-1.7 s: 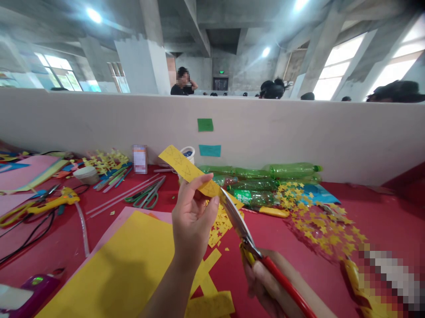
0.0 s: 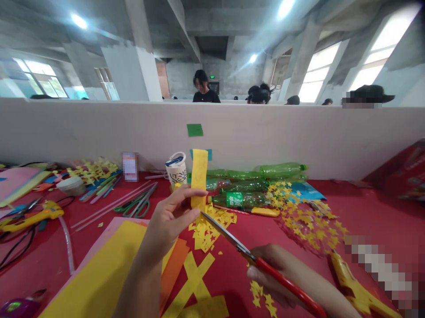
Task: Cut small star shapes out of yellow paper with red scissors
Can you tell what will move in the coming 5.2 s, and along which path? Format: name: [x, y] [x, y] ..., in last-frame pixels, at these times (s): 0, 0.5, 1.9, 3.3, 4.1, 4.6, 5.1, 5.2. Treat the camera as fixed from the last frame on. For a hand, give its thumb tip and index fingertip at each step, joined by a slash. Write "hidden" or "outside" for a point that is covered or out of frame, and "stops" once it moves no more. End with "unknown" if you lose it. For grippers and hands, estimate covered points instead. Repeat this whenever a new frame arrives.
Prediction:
red-handled scissors: [254, 258] [249, 246] [247, 252] [247, 251] [244, 253] stops
yellow paper strip with star outlines: [199, 180] [207, 190] [219, 196] [215, 199] [202, 199] [202, 201] stops
left hand: [199, 208]/[203, 194] [192, 194]/[187, 184] [203, 201]/[203, 212] [201, 204]/[200, 215] [202, 203]/[198, 212] [200, 204]/[195, 211] stops
right hand: [244, 270]/[267, 287] [238, 251]/[251, 274] [239, 262]/[251, 280] [241, 261]/[258, 278] [239, 267]/[244, 282] [242, 269]/[241, 278] unknown

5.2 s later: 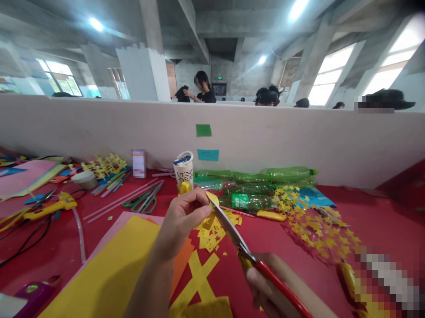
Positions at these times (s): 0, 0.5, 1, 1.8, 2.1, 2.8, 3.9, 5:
red-handled scissors: [250, 256] [285, 231] [282, 229] [316, 225] [312, 228] [286, 234] [300, 238] [259, 262]
yellow paper strip with star outlines: [212, 203] [241, 241] [276, 285] [294, 263] [291, 263] [250, 230] [251, 215] [217, 185]
left hand: [210, 205]/[206, 211] [241, 228]/[237, 234] [270, 277]/[270, 289] unknown
right hand: [248, 268]/[255, 295] [261, 238]/[269, 268] [261, 236]/[268, 257] [287, 239]/[290, 238] [285, 240]/[287, 238] [261, 237]/[269, 253] [278, 233]/[277, 254] [249, 276]/[265, 286]

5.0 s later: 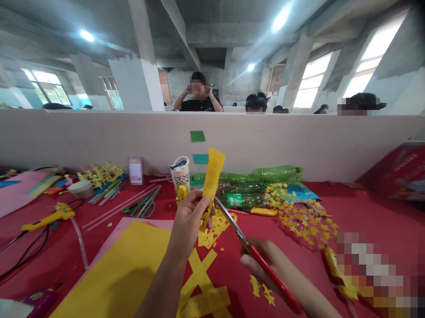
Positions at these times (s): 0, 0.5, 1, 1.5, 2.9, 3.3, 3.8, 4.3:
yellow paper strip with star outlines: [211, 183] [217, 181] [217, 182] [217, 183] [201, 191] [201, 190] [205, 184] [221, 177]
left hand: [209, 196]/[210, 203] [218, 202]/[218, 207] [214, 202]/[215, 207] [215, 203]/[215, 207] [219, 205]/[218, 215] [218, 205]/[219, 215] [211, 204]/[213, 214] [211, 203]/[214, 220]
right hand: [240, 257]/[254, 266] [240, 252]/[254, 266] [238, 249]/[251, 267] [238, 249]/[254, 268] [242, 255]/[250, 272] [241, 250]/[250, 271] [243, 251]/[255, 270] [242, 245]/[253, 263]

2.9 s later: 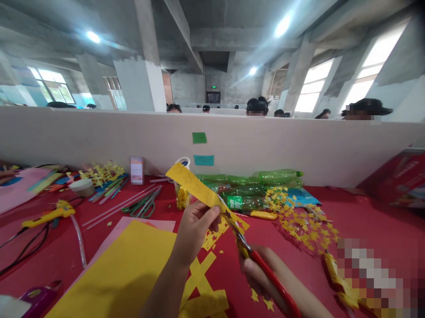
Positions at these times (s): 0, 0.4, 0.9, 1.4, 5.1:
yellow paper strip with star outlines: [203, 192] [203, 192] [207, 185] [223, 178] [229, 197]
left hand: [220, 207]/[219, 217] [219, 207]/[220, 216] [213, 205]/[214, 215] [212, 204]/[215, 221] [211, 200]/[210, 212]
right hand: [242, 258]/[250, 275] [242, 252]/[250, 274] [244, 254]/[255, 273] [243, 248]/[253, 266] [243, 251]/[259, 268]

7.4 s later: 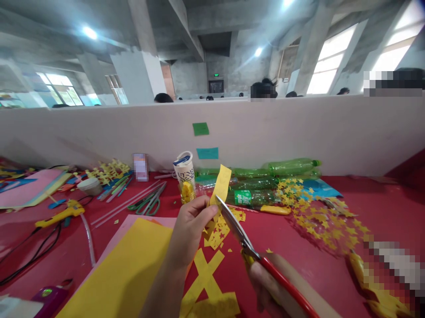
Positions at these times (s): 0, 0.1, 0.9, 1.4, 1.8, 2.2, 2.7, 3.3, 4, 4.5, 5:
red-handled scissors: hidden [254, 253] [258, 256] [260, 259] [259, 260] [258, 260] [267, 246] [256, 257] [257, 261] stops
yellow paper strip with star outlines: [219, 193] [219, 193] [208, 193] [207, 206] [205, 208] [210, 214] [219, 193] [204, 191] stops
left hand: [219, 206]/[215, 218] [219, 207]/[215, 219] [211, 205]/[213, 216] [208, 206]/[210, 214] [204, 203]/[203, 219] [207, 208]/[205, 221] [193, 194]/[197, 198] [211, 202]/[213, 213] [208, 205]/[211, 214] stops

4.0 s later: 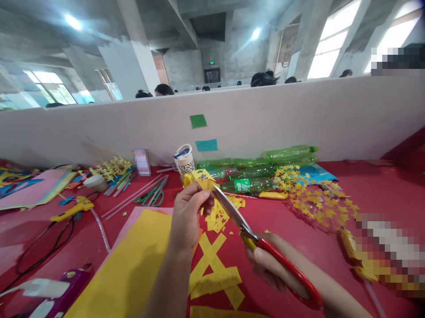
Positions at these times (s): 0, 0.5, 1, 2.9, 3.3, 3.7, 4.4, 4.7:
yellow paper strip with star outlines: [203, 180] [202, 180] [203, 180] [201, 191] [201, 190] [201, 182] [208, 183] [209, 182]
left hand: [208, 191]/[210, 199] [207, 192]/[209, 200] [206, 192]/[208, 201] [217, 193]/[218, 204] [216, 193]/[219, 202] [211, 192]/[214, 201] [205, 190]/[208, 199] [207, 191]/[206, 203]
right hand: [252, 250]/[261, 272] [250, 244]/[261, 270] [250, 245]/[262, 270] [251, 239]/[256, 270] [251, 240]/[260, 271] [250, 239]/[260, 265] [251, 253]/[266, 272] [250, 250]/[267, 270]

